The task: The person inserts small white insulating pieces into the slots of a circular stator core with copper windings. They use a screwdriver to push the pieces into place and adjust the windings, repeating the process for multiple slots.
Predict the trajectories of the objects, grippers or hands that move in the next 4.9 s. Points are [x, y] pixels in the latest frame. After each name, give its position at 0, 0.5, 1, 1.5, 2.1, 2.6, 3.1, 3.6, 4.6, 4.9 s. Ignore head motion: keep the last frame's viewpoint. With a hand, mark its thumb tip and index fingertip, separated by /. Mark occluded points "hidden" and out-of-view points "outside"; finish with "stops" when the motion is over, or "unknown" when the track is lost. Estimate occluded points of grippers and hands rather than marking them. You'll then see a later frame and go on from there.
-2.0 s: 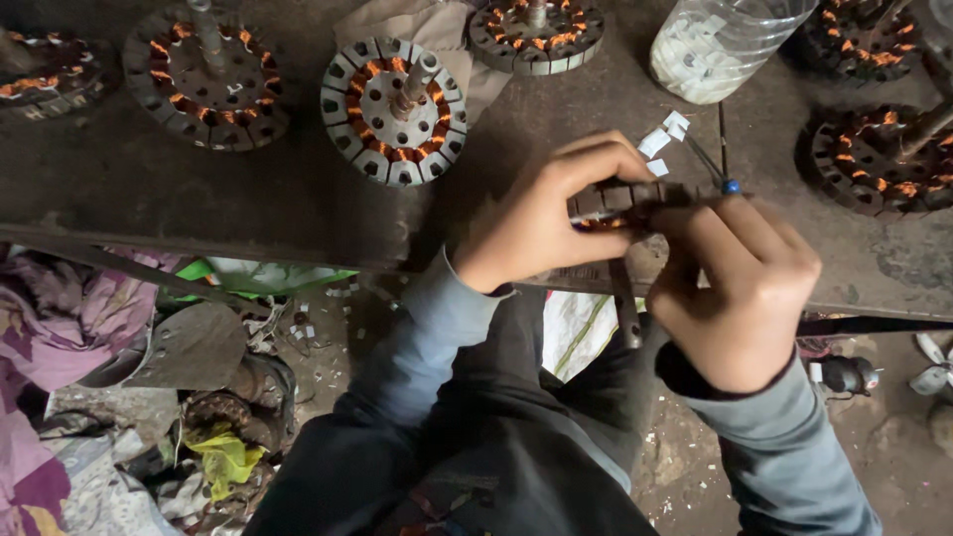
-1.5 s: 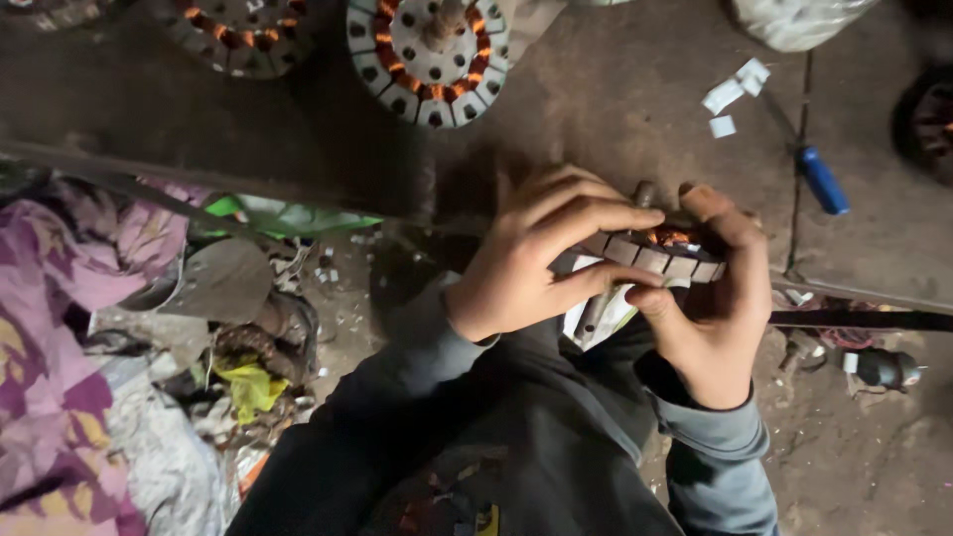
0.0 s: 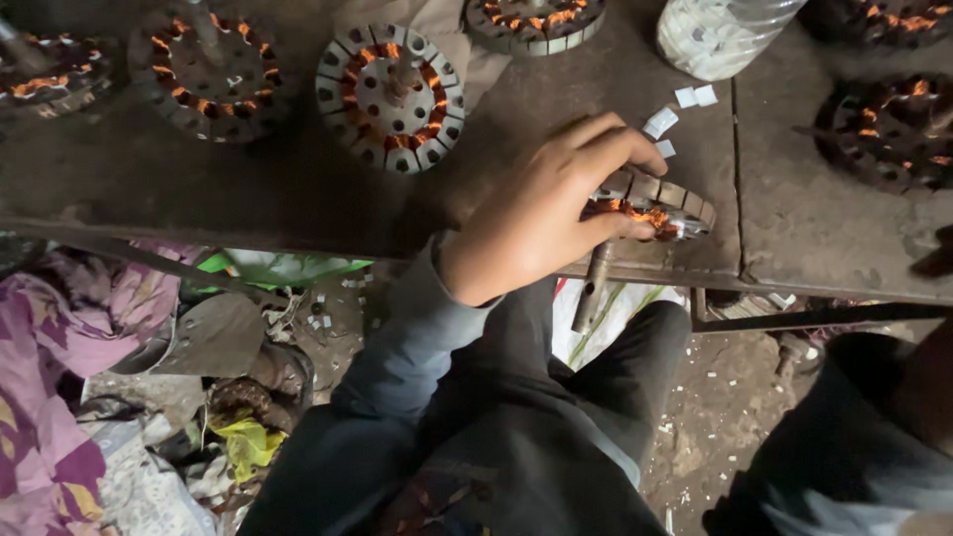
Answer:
stator core with copper windings and shaft: [633, 208] [633, 211] [634, 192] [643, 203] [629, 207] [641, 204] [599, 214] [614, 217] stops
blue-handled screwdriver: [757, 183] [775, 201] [779, 219] [778, 227] [799, 205] [846, 269] hidden hidden hidden hidden
left hand: [646, 232]/[655, 170] [649, 230]/[670, 161] [664, 217]/[652, 165] [677, 230]/[661, 178] [668, 233]/[659, 174] [679, 238]/[658, 186] [638, 215]/[655, 176] [622, 241]/[597, 190] [632, 240]/[604, 187] [633, 237]/[600, 188]
right hand: [893, 258]/[865, 244] [870, 205]/[812, 195] [864, 225]/[858, 199] [898, 232]/[882, 207] [888, 259]/[883, 244] [862, 298]/[859, 286] [672, 217]/[667, 182] [795, 218]/[816, 193] [691, 205]/[665, 159] [714, 226]/[673, 173]

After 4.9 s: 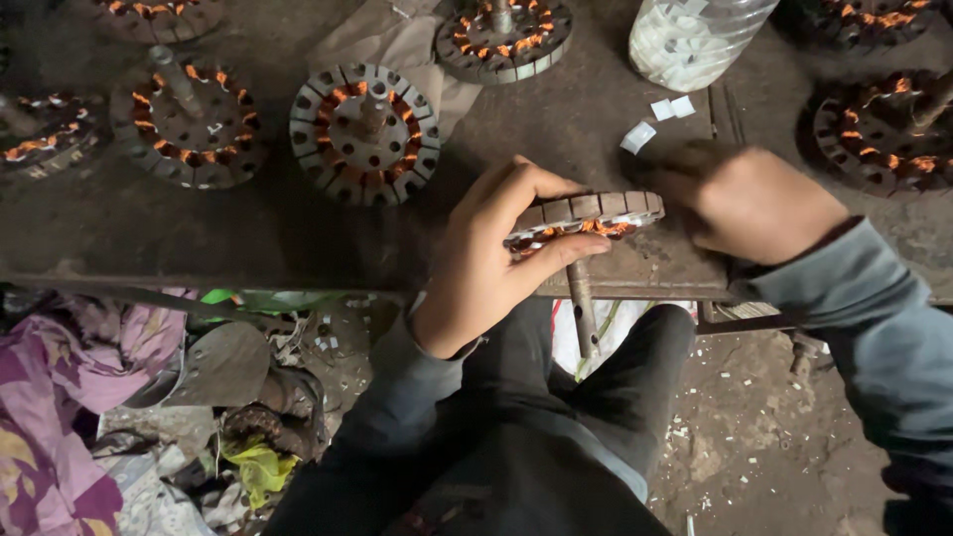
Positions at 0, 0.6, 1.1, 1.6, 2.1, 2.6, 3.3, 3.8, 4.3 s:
stator core with copper windings and shaft: [584, 217] [562, 227] [576, 229] [576, 232] [595, 236] [596, 235] [602, 230] [576, 226] [569, 271]
small white insulating piece: hidden [670, 231] [610, 242] [594, 240] hidden hidden hidden hidden hidden
left hand: [604, 242]/[568, 197] [608, 257]/[576, 198] [614, 262]/[579, 207] [600, 249]/[588, 207] [614, 261]/[612, 208] [610, 253]/[597, 213] [595, 257]/[607, 204] [603, 265]/[596, 209] [570, 295]/[561, 235]
right hand: [694, 224]/[649, 175] [704, 232]/[717, 234] [643, 262]/[652, 255] [639, 264]/[625, 249] [663, 256]/[649, 248] [655, 259]/[644, 254] [648, 255]/[635, 243] [632, 263]/[622, 245] [559, 305]/[607, 235]

